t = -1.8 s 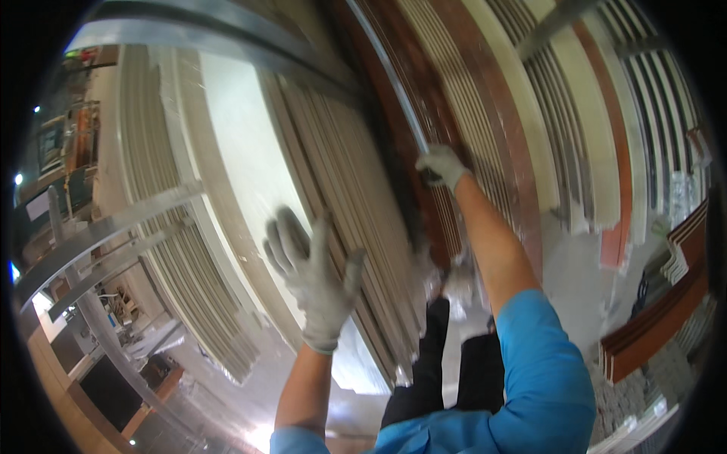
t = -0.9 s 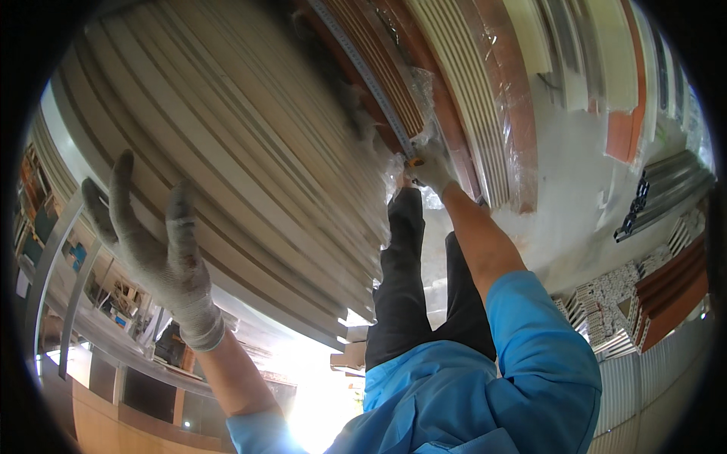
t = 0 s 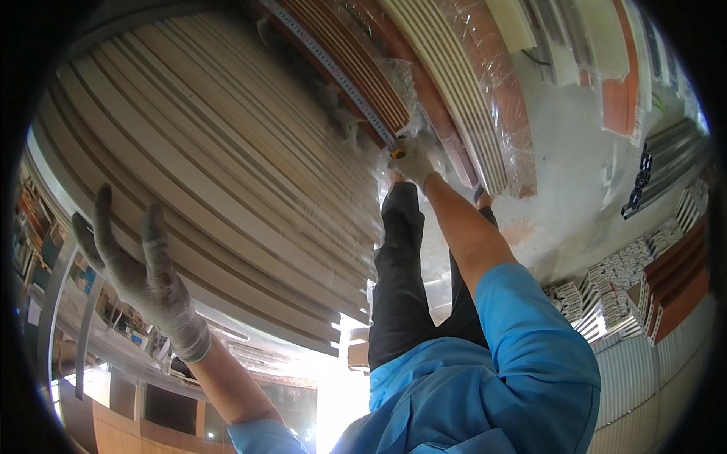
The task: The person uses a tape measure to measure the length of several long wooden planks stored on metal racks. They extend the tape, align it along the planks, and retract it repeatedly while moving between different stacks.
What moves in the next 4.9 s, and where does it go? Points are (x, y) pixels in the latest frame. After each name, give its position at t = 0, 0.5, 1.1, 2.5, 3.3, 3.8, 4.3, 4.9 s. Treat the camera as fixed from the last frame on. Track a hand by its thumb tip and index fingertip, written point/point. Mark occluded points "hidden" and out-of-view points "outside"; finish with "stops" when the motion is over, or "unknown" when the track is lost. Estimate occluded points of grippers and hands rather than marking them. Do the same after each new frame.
yellow and black tape measure: (398, 152) (396, 152) (392, 152) (387, 151) (373, 109) (491, 294) (556, 359) (603, 383)
left hand: (150, 218)/(141, 193) (146, 216)/(107, 189) (143, 220)/(107, 195) (138, 210)/(107, 189) (183, 170)/(142, 158) (399, 19)/(418, 15) unknown
right hand: (390, 163)/(394, 141) (388, 165)/(393, 142) (384, 165)/(389, 143) (381, 165)/(386, 140) (357, 133)/(363, 108) (466, 294)/(478, 264) (531, 330)/(546, 303) (586, 332)/(594, 321)

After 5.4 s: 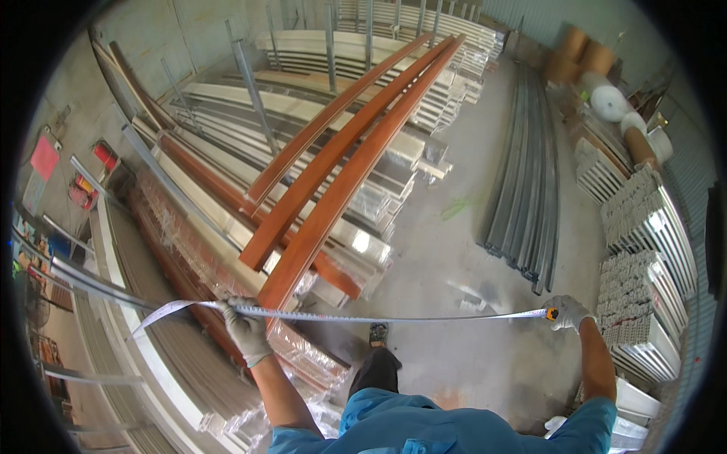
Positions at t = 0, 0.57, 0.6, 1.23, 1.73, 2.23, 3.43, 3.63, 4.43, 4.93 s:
yellow and black tape measure: (552, 314) (537, 189) (530, 183) (496, 80) (461, 52) (442, 55) (448, 44) (451, 40) (454, 30) (450, 37)
left hand: (216, 303)/(224, 295) (226, 223)/(231, 221) (243, 213)/(249, 212) (322, 192)/(326, 187) (326, 170)/(327, 167) (357, 140)/(352, 136) (383, 91)/(383, 91) (394, 84)/(393, 85) (418, 67)/(416, 70) (461, 73)/(458, 76)
right hand: (555, 327)/(550, 308) (562, 225)/(556, 210) (554, 216)/(547, 201) (508, 94)/(497, 88) (474, 62)/(461, 57) (448, 66)/(435, 62) (454, 45)/(444, 44) (455, 40)/(446, 40) stops

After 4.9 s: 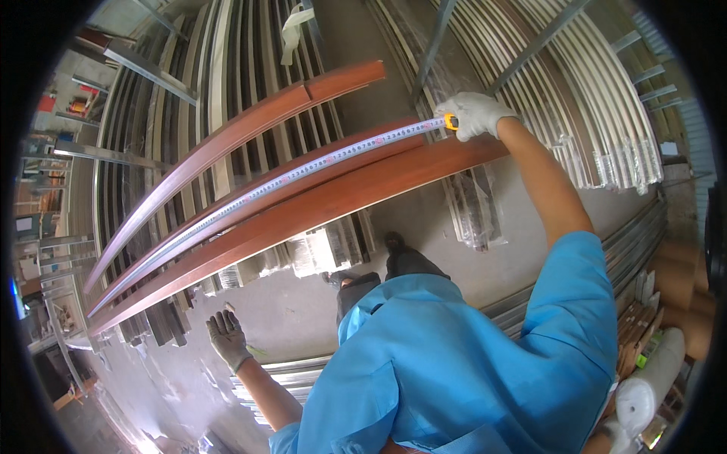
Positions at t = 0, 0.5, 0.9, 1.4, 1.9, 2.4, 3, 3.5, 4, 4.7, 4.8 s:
yellow and black tape measure: (451, 121) (446, 122) (441, 122) (437, 123) (438, 124) (439, 126) (471, 135) (424, 322) (244, 319) (174, 362) (170, 368)
left hand: (206, 322)/(210, 316) (217, 328)/(220, 322) (222, 334)/(226, 327) (226, 334)/(229, 329) (229, 333)/(232, 327) (234, 332)/(236, 326) (232, 242)/(246, 232) (156, 296)/(157, 290) (138, 322)/(139, 311) (133, 393)/(131, 383) (138, 396)/(137, 387)
right hand: (466, 133)/(441, 117) (463, 133)/(439, 118) (458, 134)/(434, 119) (454, 133)/(432, 120) (454, 134)/(431, 120) (456, 137)/(430, 121) (482, 151)/(466, 132) (462, 272)/(447, 247) (276, 303)/(263, 287) (195, 354)/(190, 344) (188, 362)/(183, 352)

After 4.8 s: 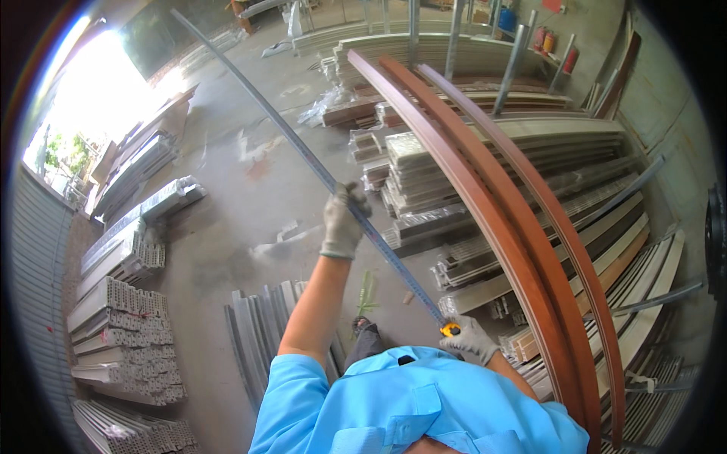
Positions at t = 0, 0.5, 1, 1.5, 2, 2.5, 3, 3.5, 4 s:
yellow and black tape measure: (451, 329) (373, 208) (326, 131) (308, 112) (322, 90) (311, 75) (306, 96) (312, 103) (311, 109)
left hand: (339, 185)/(356, 186) (270, 121)/(283, 124) (270, 85)/(279, 87) (308, 75)/(313, 82) (336, 59)/(337, 65) (347, 61)/(346, 68) (340, 89)/(339, 94) (359, 107)/(362, 101) (358, 101)/(365, 96)
right hand: (443, 343)/(445, 323) (377, 236)/(378, 222) (329, 153)/(334, 148) (303, 126)/(314, 126) (314, 101)/(325, 107) (303, 83)/(309, 87) (303, 92)/(306, 98) (310, 100)/(314, 104) (308, 104)/(313, 109)

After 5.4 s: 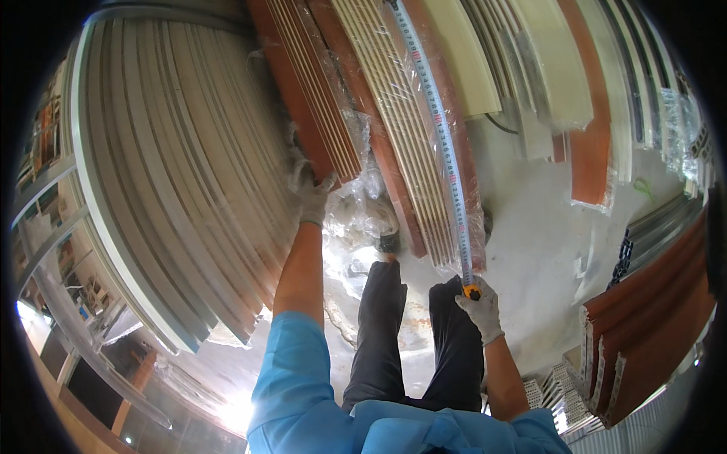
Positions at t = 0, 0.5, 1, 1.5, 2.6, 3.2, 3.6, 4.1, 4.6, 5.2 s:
yellow and black tape measure: (471, 292) (465, 293) (455, 287) (469, 322) (540, 404) (477, 353) (530, 396) (470, 330) (455, 394) (457, 364)
bundle of reddish-brown planks: (301, 74) (296, 55) (276, 15) (259, 6) stops
left hand: (336, 173)/(311, 158) (347, 166)/(322, 155) (349, 197)/(327, 182) (433, 274)/(436, 270) (339, 256)/(347, 263) (472, 316)/(468, 323) (414, 162)/(413, 183) (443, 190)/(439, 200) (339, 16)/(345, 29) (352, 63)/(374, 70)
right hand: (458, 298)/(466, 283) (452, 299)/(461, 285) (442, 297)/(453, 285) (454, 334)/(461, 310) (522, 393)/(527, 377) (466, 363)/(470, 340) (506, 386)/(511, 369) (455, 336)/(462, 318) (436, 371)/(446, 358) (442, 357)/(455, 341)

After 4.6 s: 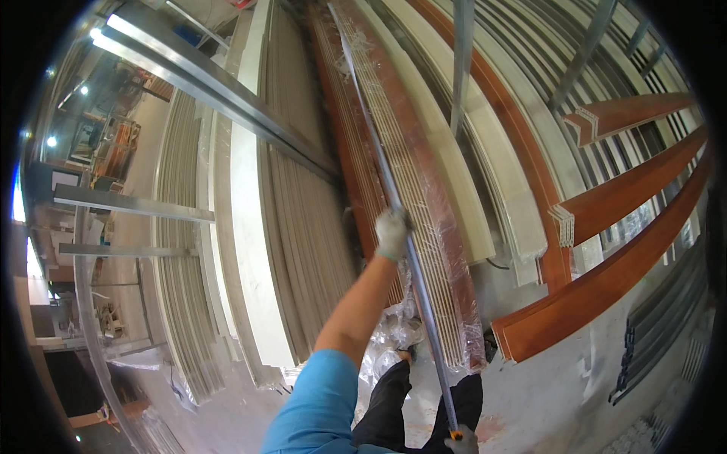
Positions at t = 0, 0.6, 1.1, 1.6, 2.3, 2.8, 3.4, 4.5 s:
yellow and black tape measure: (456, 435) (458, 417) (461, 409) (450, 365) (443, 378) (429, 319) (407, 248) (411, 235)
left hand: (403, 206)/(406, 214) (406, 230)/(418, 235) (415, 212)/(423, 215) (415, 220)/(422, 222) (392, 195)/(396, 199) (389, 178)/(391, 175) (382, 272)/(370, 265) (392, 399)/(385, 384)
right hand: (444, 438)/(452, 429) (449, 425)/(460, 414) (453, 418)/(464, 407) (442, 371)/(451, 364) (437, 384)/(447, 372) (426, 328)/(435, 318) (400, 253)/(407, 248) (404, 240)/(411, 231)

